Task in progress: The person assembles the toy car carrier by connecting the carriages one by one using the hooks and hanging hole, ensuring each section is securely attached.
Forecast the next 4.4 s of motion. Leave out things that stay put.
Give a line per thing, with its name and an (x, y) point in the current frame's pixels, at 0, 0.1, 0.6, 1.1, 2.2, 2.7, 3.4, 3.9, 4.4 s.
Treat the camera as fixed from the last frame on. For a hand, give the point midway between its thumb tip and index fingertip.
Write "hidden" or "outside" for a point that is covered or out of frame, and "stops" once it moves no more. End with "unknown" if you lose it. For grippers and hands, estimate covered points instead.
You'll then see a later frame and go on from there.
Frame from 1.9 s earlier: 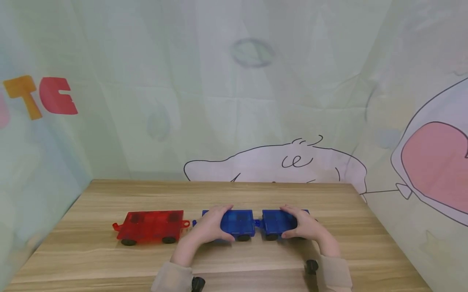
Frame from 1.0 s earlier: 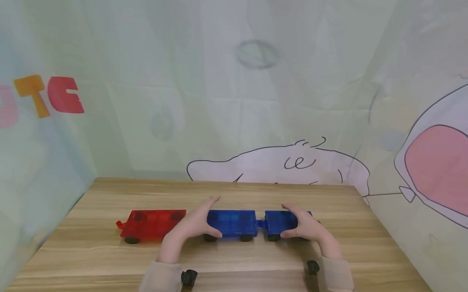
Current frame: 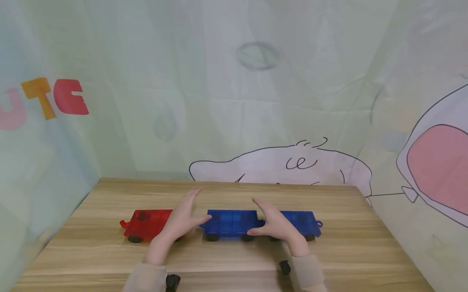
left hand: (198, 200) (197, 202) (187, 210) (185, 217) (183, 219) (183, 216) (185, 213) stops
right hand: (241, 213) (238, 213) (231, 214) (231, 216) stops

